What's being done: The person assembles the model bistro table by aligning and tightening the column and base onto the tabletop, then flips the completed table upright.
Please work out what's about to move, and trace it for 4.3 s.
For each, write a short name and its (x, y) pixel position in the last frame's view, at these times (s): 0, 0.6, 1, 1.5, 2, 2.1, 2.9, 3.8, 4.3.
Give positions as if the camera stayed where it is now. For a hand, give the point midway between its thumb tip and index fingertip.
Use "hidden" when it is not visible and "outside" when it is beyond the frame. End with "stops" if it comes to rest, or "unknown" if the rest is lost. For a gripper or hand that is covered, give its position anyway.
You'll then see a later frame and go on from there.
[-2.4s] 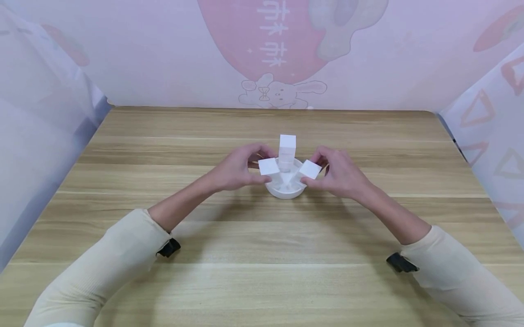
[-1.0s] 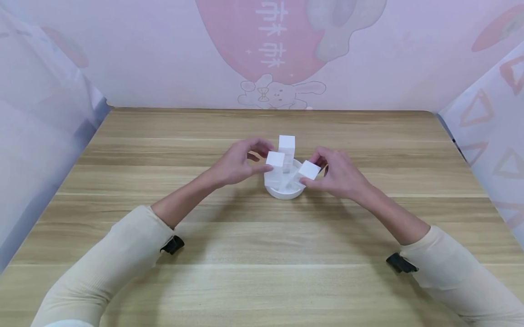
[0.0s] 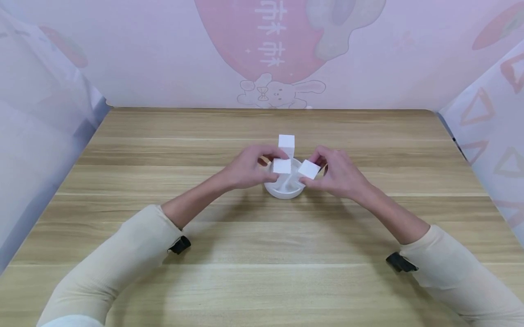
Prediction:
white square table leg: (280, 173) (278, 175) (274, 177) (270, 174) stops
left hand: (273, 169) (271, 173) (267, 175) (264, 174) stops

